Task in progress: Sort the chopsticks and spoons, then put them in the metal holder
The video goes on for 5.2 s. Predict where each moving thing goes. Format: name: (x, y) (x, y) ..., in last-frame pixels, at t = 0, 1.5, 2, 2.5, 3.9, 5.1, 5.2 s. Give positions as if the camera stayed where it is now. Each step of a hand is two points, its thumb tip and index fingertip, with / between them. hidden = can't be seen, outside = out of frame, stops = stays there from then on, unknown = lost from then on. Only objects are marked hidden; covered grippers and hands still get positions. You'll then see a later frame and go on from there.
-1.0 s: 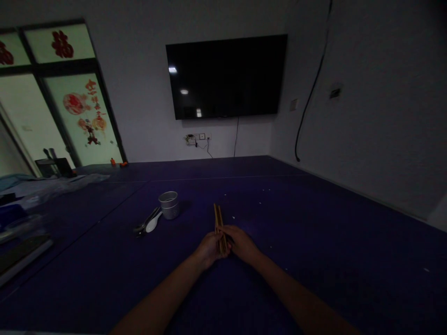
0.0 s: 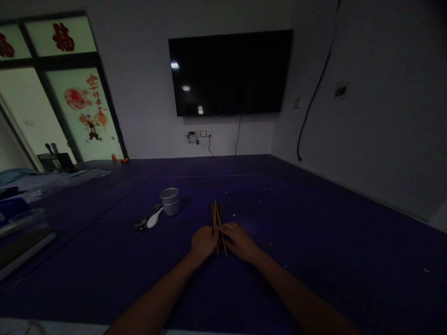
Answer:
right hand: (225, 241)/(213, 229) (233, 232)/(223, 228) (234, 235)/(221, 232) (235, 236)/(219, 232) (223, 238)/(216, 237) (221, 241)/(215, 231) (221, 241)/(215, 232)

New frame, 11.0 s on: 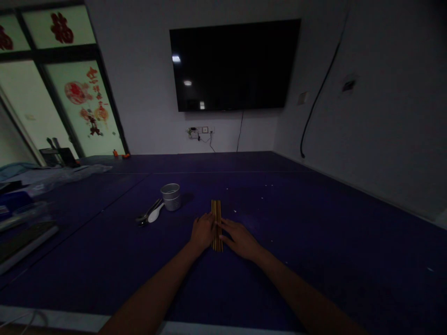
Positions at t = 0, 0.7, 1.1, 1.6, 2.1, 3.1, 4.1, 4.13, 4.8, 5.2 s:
white soup spoon: (155, 214) (155, 214) (155, 214) (159, 208) (142, 193) (229, 217) (229, 224) stops
left hand: (215, 223)/(217, 217) (188, 205)/(187, 208) (161, 213)/(157, 210) (156, 216)/(157, 213) (149, 200)/(138, 195) (228, 225)/(225, 210) (217, 223)/(219, 223) stops
right hand: (220, 238)/(215, 224) (225, 228)/(220, 218) (231, 226)/(223, 215) (231, 227)/(222, 216) (230, 227)/(222, 216) (230, 229)/(223, 214) (230, 227)/(223, 219) stops

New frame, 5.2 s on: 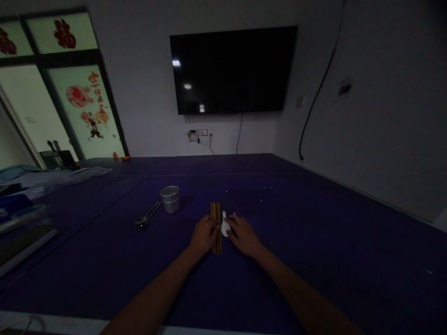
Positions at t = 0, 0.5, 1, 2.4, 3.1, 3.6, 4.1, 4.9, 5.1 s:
metal spoon: (147, 215) (147, 215) hidden (150, 212) (141, 204) (202, 196) (216, 214) stops
left hand: (218, 227)/(220, 226) (218, 227)/(220, 227) (169, 202)/(165, 202) (148, 217)/(146, 219) (140, 209)/(139, 209) (200, 209)/(201, 209) unknown
right hand: (228, 232)/(223, 220) (227, 232)/(223, 220) (228, 231)/(223, 219) (229, 230)/(222, 221) (228, 230)/(222, 220) (224, 230)/(220, 214) (217, 244)/(213, 221) (217, 248)/(211, 231) (218, 248)/(212, 229)

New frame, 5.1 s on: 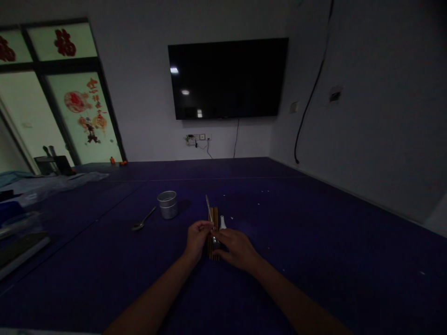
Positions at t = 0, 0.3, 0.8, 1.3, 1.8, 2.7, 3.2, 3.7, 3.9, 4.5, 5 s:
metal spoon: (212, 221) (215, 221) (233, 221) (231, 223) stops
left hand: (213, 224)/(212, 225) (215, 223)/(215, 225) (212, 226)/(215, 227) (210, 229)/(214, 229) (211, 230)/(215, 230) (212, 231)/(216, 231) (212, 232)/(216, 232) (213, 233)/(217, 234) (213, 232)/(216, 233) (177, 213)/(177, 211) (145, 224)/(141, 226)
right hand: (216, 254)/(209, 234) (216, 249)/(211, 237) (233, 233)/(231, 226) (234, 240)/(229, 230) (232, 241)/(228, 231) (234, 235)/(228, 228) (233, 235)/(227, 230) (233, 235)/(227, 232) (233, 235)/(227, 232) (232, 225)/(226, 222) (230, 227)/(224, 227)

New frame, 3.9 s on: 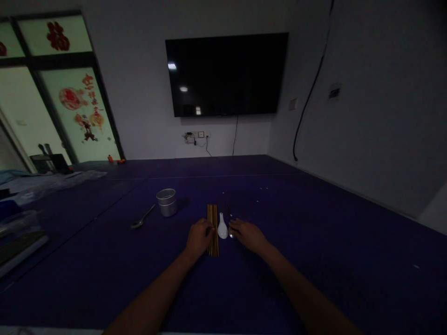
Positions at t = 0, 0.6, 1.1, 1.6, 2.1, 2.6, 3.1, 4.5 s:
metal spoon: (142, 218) (142, 218) (145, 216) (142, 215) (193, 193) (226, 212) (227, 211) (240, 224)
left hand: (212, 229)/(215, 230) (176, 210)/(176, 209) (144, 222)/(140, 224) (140, 221)/(138, 222) (189, 207)/(186, 200) (217, 216)/(225, 224) (220, 220)/(226, 226) (211, 221)/(207, 235)
right hand: (232, 232)/(226, 228) (231, 222)/(225, 219) (229, 224)/(223, 224) (228, 225)/(223, 225) (229, 223)/(224, 219) (229, 224)/(224, 216) (225, 225)/(222, 221) (241, 223)/(237, 225)

